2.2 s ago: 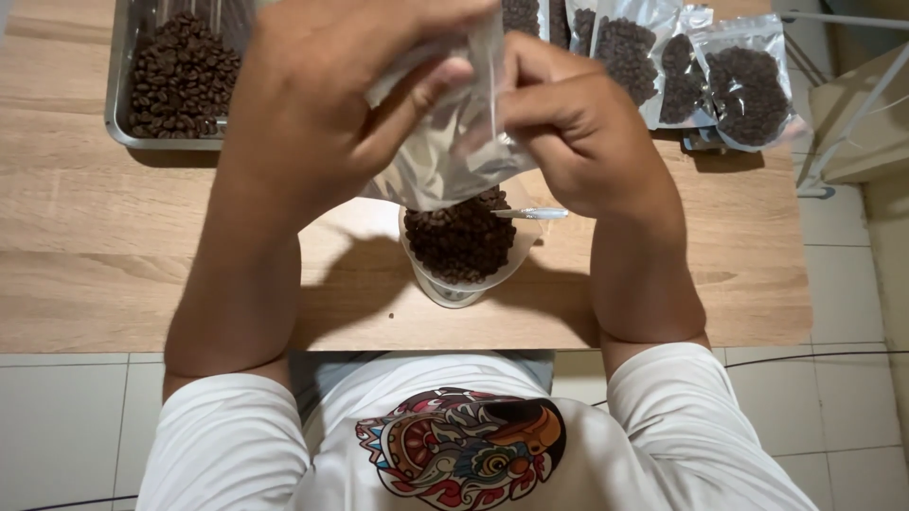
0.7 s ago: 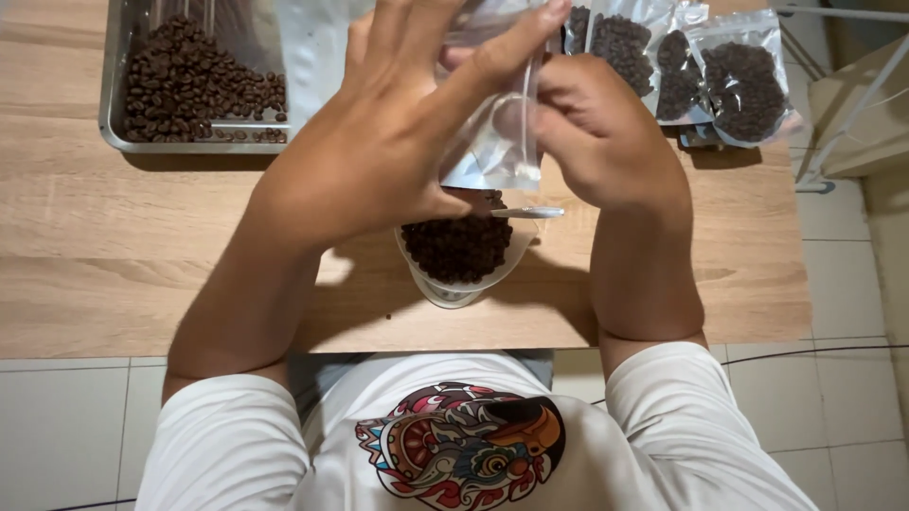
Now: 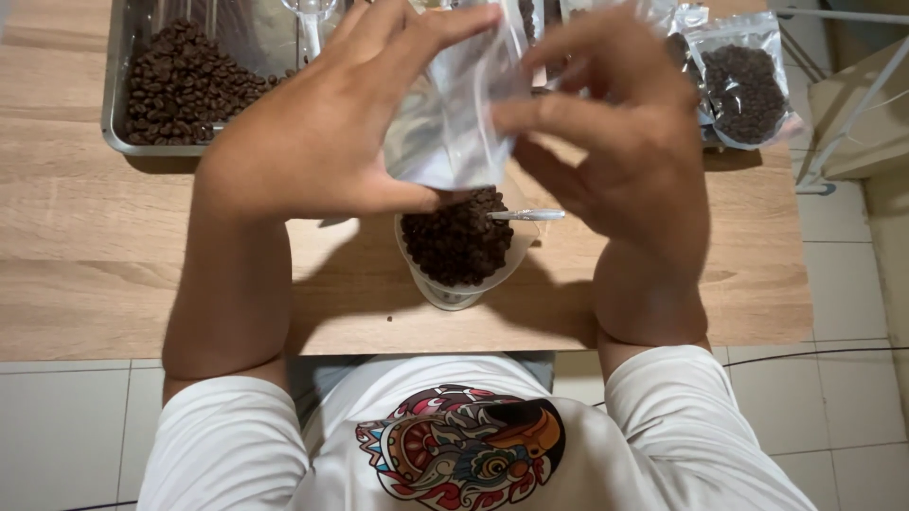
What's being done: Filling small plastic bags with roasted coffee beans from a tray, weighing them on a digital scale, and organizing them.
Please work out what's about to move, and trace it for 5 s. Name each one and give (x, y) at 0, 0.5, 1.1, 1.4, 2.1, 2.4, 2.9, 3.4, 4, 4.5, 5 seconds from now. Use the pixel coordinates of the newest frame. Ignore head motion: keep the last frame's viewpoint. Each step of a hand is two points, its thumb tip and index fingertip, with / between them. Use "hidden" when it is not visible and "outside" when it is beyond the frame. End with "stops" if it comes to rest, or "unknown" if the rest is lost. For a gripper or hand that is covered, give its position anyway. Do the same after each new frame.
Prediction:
clear zip pouch with printed back: (452, 121) (455, 150) (450, 160) (440, 143) (413, 198) (417, 165) (422, 150) (425, 112) (393, 91) (407, 109) (394, 113)
metal spoon: (517, 216) (517, 216) (517, 216) (517, 216) (517, 216) (517, 216) (517, 216) (517, 216) (523, 210) (509, 208) (554, 208)
left hand: (453, 198)/(493, 16) (491, 245)/(530, 70) (496, 257)/(516, 108) (463, 247)/(502, 47) (436, 193)/(373, 129) (403, 252)/outside (445, 192)/(501, 27) (434, 173)/outside (443, 166)/outside (465, 185)/outside (432, 187)/outside
right hand: (485, 117)/(489, 115) (467, 181)/(430, 173) (455, 217)/(457, 199) (475, 180)/(455, 159) (447, 198)/(474, 175) (470, 149)/(480, 159) (457, 182)/(472, 161) (569, 166)/(569, 134) (547, 232)/(559, 238) (516, 199)/(534, 223) (587, 199)/(591, 208)

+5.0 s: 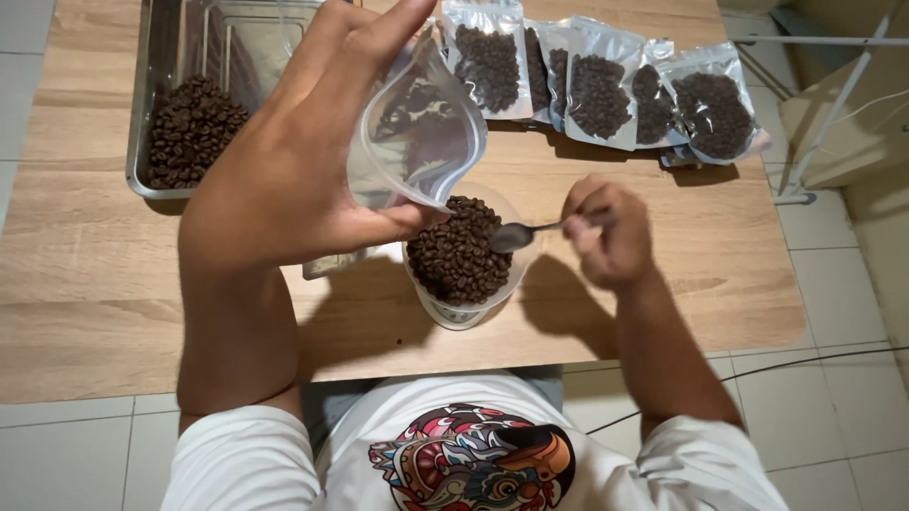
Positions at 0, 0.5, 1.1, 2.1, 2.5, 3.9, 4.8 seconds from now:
clear zip pouch with printed back: (402, 149) (408, 143) (397, 139) (421, 193) (398, 187) (406, 213) (401, 209)
metal spoon: (547, 227) (539, 195) (553, 169) (654, 105) (542, 198) (559, 167) (567, 202)
left hand: (436, 212)/(425, 1) (445, 208)/(433, 3) (421, 189)/(415, 11) (467, 205)/(481, 62) (410, 224)/(414, 108) (428, 254)/(421, 131) (420, 253)/(415, 134)
right hand: (577, 218)/(581, 227) (563, 158)/(555, 151) (585, 126)/(592, 112) (702, 65)/(725, 69) (566, 164)/(575, 161) (604, 168)/(609, 160) (628, 179)/(624, 183)

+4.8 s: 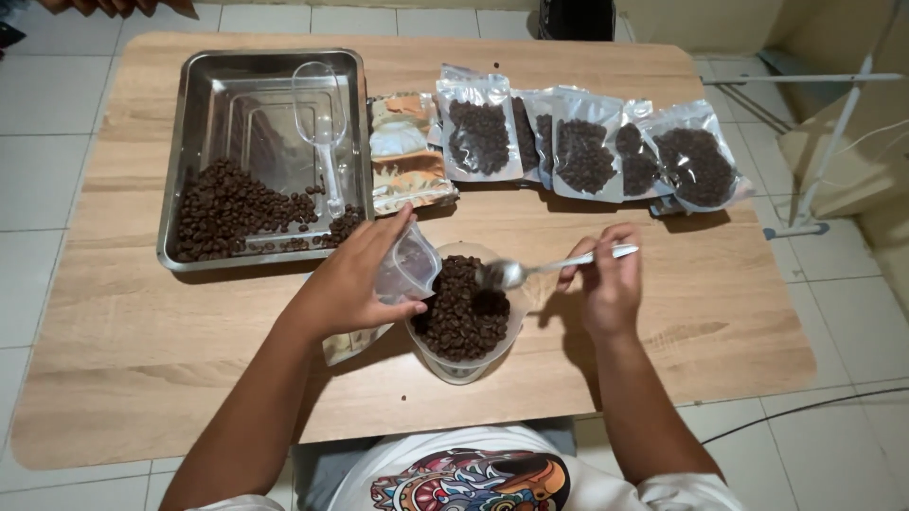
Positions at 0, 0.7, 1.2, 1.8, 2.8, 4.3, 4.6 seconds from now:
metal spoon: (551, 264) (525, 261) (521, 279) (515, 261) (519, 280) (520, 281) (531, 270)
right hand: (609, 238)/(608, 240) (579, 249)/(570, 252) (551, 246)/(542, 260) (569, 262)/(554, 255) (541, 250)/(535, 263) (535, 253)/(533, 267) (572, 234)/(559, 250)

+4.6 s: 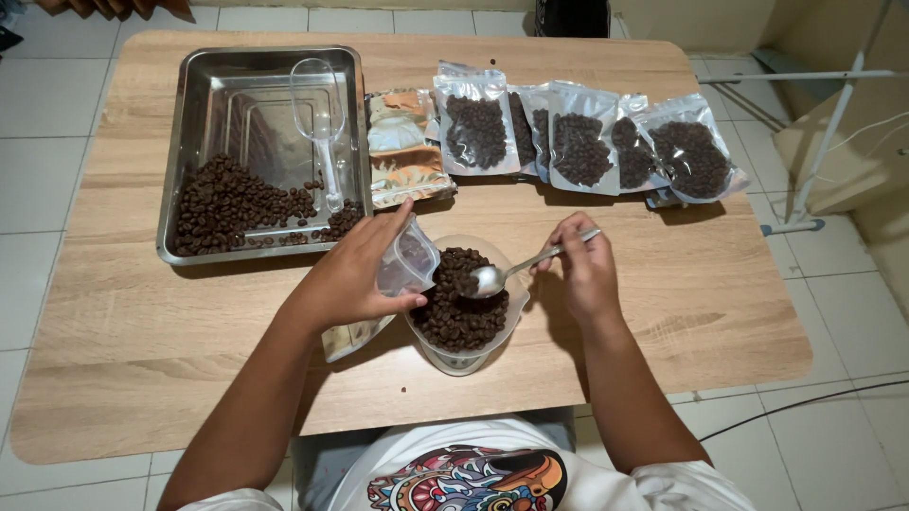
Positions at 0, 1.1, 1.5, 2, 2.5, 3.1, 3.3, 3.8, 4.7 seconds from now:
metal spoon: (530, 261) (549, 267) (510, 279) (535, 242) (490, 255) (484, 237) (530, 251) (505, 274) (501, 249)
right hand: (570, 225)/(556, 241) (604, 230)/(587, 247) (527, 246)/(523, 258) (593, 221)/(575, 233) (518, 270)/(507, 264) (536, 266)/(517, 263) (594, 243)/(566, 249) (549, 236)/(528, 253) (570, 251)/(542, 247)

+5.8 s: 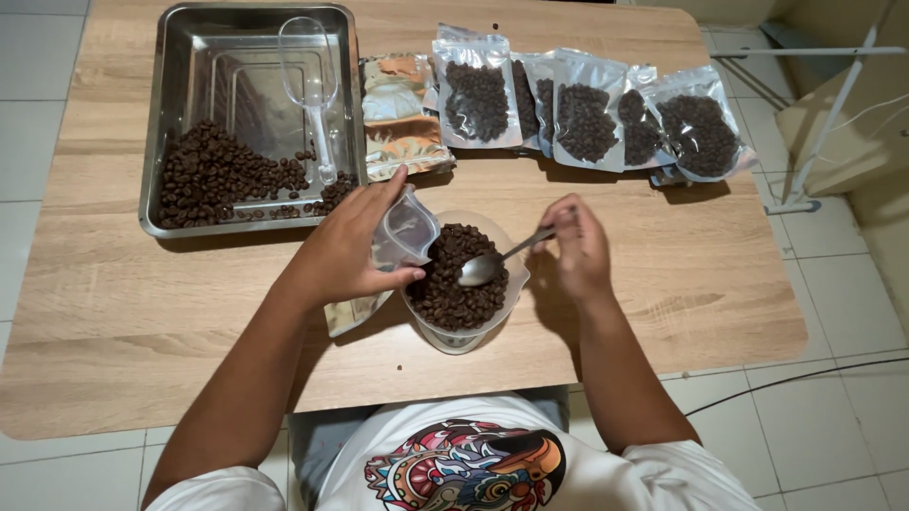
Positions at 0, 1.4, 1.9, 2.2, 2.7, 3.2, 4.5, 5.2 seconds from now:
metal spoon: (516, 250) (532, 221) (503, 240) (528, 211) (487, 212) (506, 250) (541, 220) (516, 233)
left hand: (416, 281)/(403, 169) (422, 272)/(402, 163) (413, 260)/(389, 154) (416, 271)/(397, 160) (423, 274)/(406, 166) (420, 269)/(401, 159) (423, 272)/(405, 163) (417, 267)/(394, 156)
right hand: (565, 208)/(546, 224) (617, 227)/(583, 220) (573, 202)/(542, 218) (625, 203)/(586, 206) (576, 232)/(545, 223) (556, 205)/(536, 224) (633, 210)/(601, 212) (600, 196)/(569, 209)

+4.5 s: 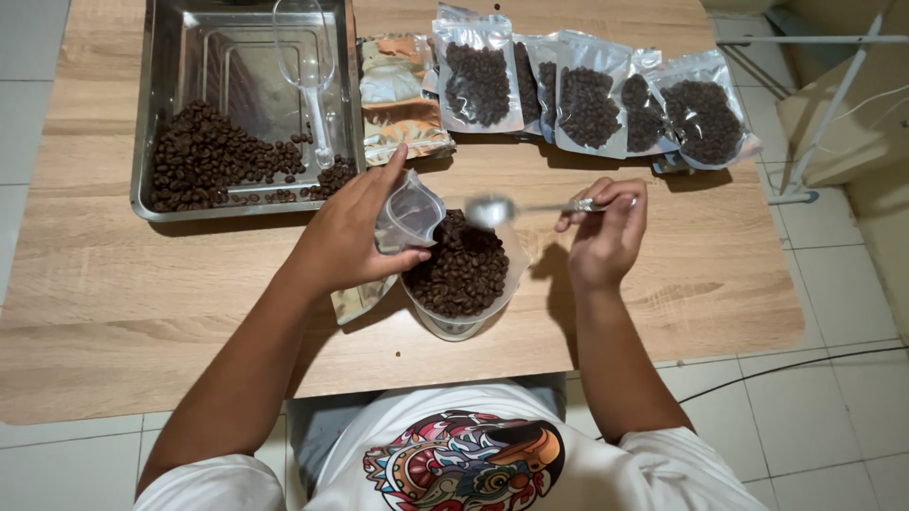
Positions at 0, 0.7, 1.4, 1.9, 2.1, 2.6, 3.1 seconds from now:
metal spoon: (543, 209) (517, 222) (482, 206) (513, 228) (503, 225) (540, 211) (506, 209)
right hand: (637, 199)/(603, 201) (604, 185)/(571, 197) (541, 223)/(533, 224) (569, 187)/(559, 199) (550, 194)/(538, 203) (587, 201)/(601, 204) (550, 210)/(568, 211)

